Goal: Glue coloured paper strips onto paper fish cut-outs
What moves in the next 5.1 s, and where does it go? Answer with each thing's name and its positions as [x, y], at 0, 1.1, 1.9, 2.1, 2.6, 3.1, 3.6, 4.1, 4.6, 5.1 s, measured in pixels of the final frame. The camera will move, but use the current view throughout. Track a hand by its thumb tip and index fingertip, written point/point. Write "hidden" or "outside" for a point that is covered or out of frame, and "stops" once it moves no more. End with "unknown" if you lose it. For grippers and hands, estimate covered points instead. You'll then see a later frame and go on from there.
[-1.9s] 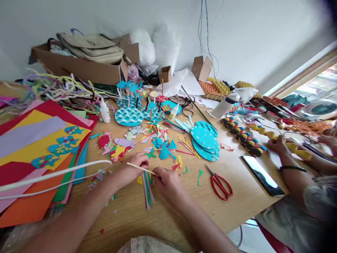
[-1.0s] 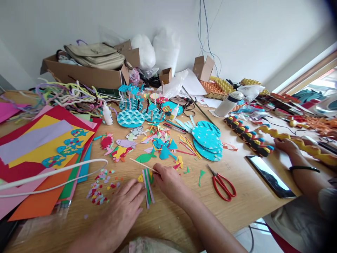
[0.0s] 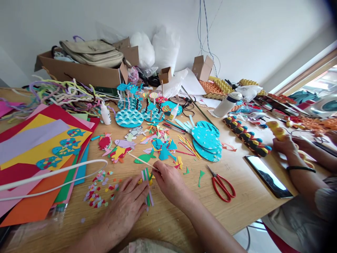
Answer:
thin wooden stick: [144, 162] [142, 171] [162, 175] [181, 171] [168, 170] [172, 177] [175, 171] [160, 153] [164, 154] [169, 173]
left hand: [147, 200]/[151, 189] [145, 199]/[151, 190] [134, 185]/[146, 185] [142, 196]/[152, 191] [148, 209]/[155, 201] [148, 210]/[156, 203] [145, 199]/[153, 194] [149, 208]/[155, 200] [139, 197]/[151, 193] [140, 174]/[151, 173]
right hand: [155, 170]/[153, 172] [154, 178]/[152, 182] [168, 184]/[163, 190] [175, 171]/[169, 179] [153, 174]/[153, 183] [154, 179]/[154, 187] [157, 174]/[156, 182] [150, 161]/[151, 167] [153, 160]/[153, 167] [155, 177]/[154, 185]

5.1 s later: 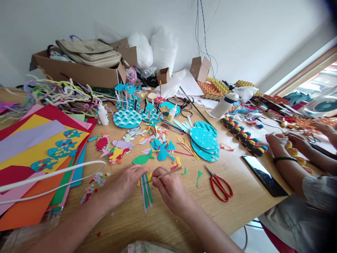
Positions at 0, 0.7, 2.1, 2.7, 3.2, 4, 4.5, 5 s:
thin wooden stick: [167, 174] [197, 204] [200, 193] stops
left hand: [138, 175]/[150, 174] [134, 165]/[145, 164] [137, 170]/[147, 167] [139, 169]/[148, 167] [138, 168]/[148, 167] [139, 168]/[147, 168] [143, 166]/[151, 165] [174, 157]/[179, 162]
right hand: [153, 178]/[153, 186] [190, 185]/[181, 182] [193, 146]/[192, 148] [196, 146]/[192, 147] [185, 143]/[183, 144] [188, 131]/[186, 132] [209, 134]/[209, 134] [187, 179]/[187, 185]

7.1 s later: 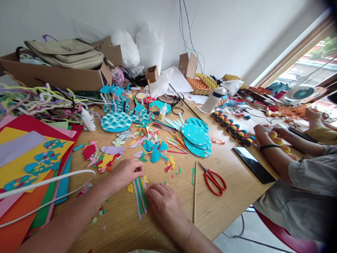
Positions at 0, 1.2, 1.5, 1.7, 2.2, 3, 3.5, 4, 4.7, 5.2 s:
thin wooden stick: [195, 191] [195, 191] [195, 191] [195, 191] [195, 191] [195, 191] [192, 193] [183, 160] [154, 171] [144, 153]
left hand: [142, 173]/[139, 176] [140, 172]/[138, 176] [140, 173]/[138, 177] [139, 172]/[138, 176] [138, 172]/[139, 174] [140, 174]/[139, 178] [140, 172]/[138, 177] [135, 168]/[134, 174] [145, 217]/[149, 200] [140, 219]/[149, 200]
right hand: [148, 194]/[145, 197] [147, 196]/[143, 199] [147, 196]/[143, 199] [147, 197]/[143, 199] [145, 202]/[142, 201] [202, 189]/[191, 192] [196, 188]/[193, 196] [172, 168]/[167, 170] [147, 179]/[145, 183] [140, 166]/[140, 171]

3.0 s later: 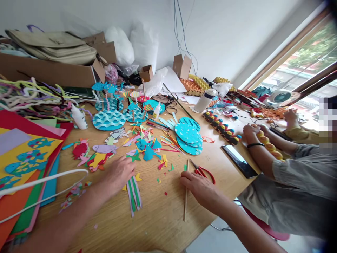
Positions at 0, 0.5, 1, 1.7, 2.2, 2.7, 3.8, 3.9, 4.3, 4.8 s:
thin wooden stick: [186, 189] [184, 189] [174, 157] [146, 168] [136, 151] [141, 153] [144, 159] [145, 161] [157, 164] [149, 165]
left hand: [133, 172]/[132, 176] [133, 170]/[132, 175] [128, 166]/[128, 172] [138, 214]/[142, 197] [133, 216]/[142, 197] [132, 217]/[142, 197] [135, 223]/[142, 203] [135, 225]/[142, 204] [137, 226]/[141, 206] [140, 223]/[144, 201]
right hand: [193, 184]/[183, 188] [187, 184]/[185, 191] [164, 164]/[159, 166] [140, 175]/[138, 180] [133, 163]/[134, 168] [136, 163]/[136, 168] [139, 170]/[138, 175] [139, 173]/[138, 178] [145, 174]/[143, 179] [140, 172]/[138, 177]

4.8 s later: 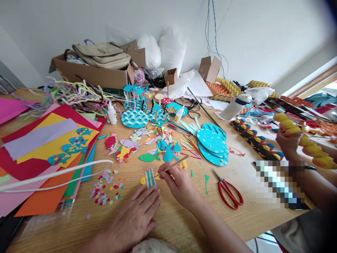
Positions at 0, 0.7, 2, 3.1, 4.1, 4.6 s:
thin wooden stick: [172, 166] [175, 147] [196, 181] stops
left hand: [156, 220]/[161, 200] [157, 226]/[160, 203] [107, 180]/[112, 180] [107, 179]/[111, 183] [108, 178]/[112, 182] [110, 179]/[111, 185]
right hand: [162, 171]/[159, 176] [163, 156]/[161, 159] [195, 183]/[185, 180] [169, 200]/[156, 202] [166, 198]/[154, 203] [165, 199]/[153, 202]

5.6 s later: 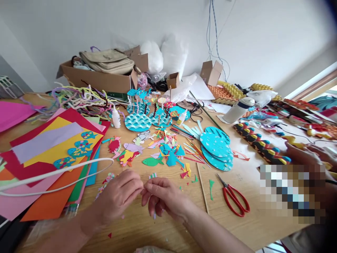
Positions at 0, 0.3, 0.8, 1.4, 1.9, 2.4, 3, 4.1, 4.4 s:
tiny pale blue paper piece: hidden [144, 186] [150, 181] [153, 176] hidden hidden hidden hidden hidden
left hand: [138, 185]/[142, 191] [138, 191]/[144, 196] [147, 183]/[148, 186] [148, 179]/[146, 184] [146, 178]/[147, 181] [146, 178]/[147, 183] [144, 179]/[145, 182] [137, 190]/[149, 190] [138, 189]/[150, 188]
right hand: [146, 185]/[144, 195] [145, 187]/[147, 193] [148, 180]/[150, 186] [156, 178]/[154, 181] [154, 177]/[149, 179] [153, 178]/[150, 181] [153, 179]/[150, 183] [152, 179]/[151, 182] [153, 178]/[152, 181]

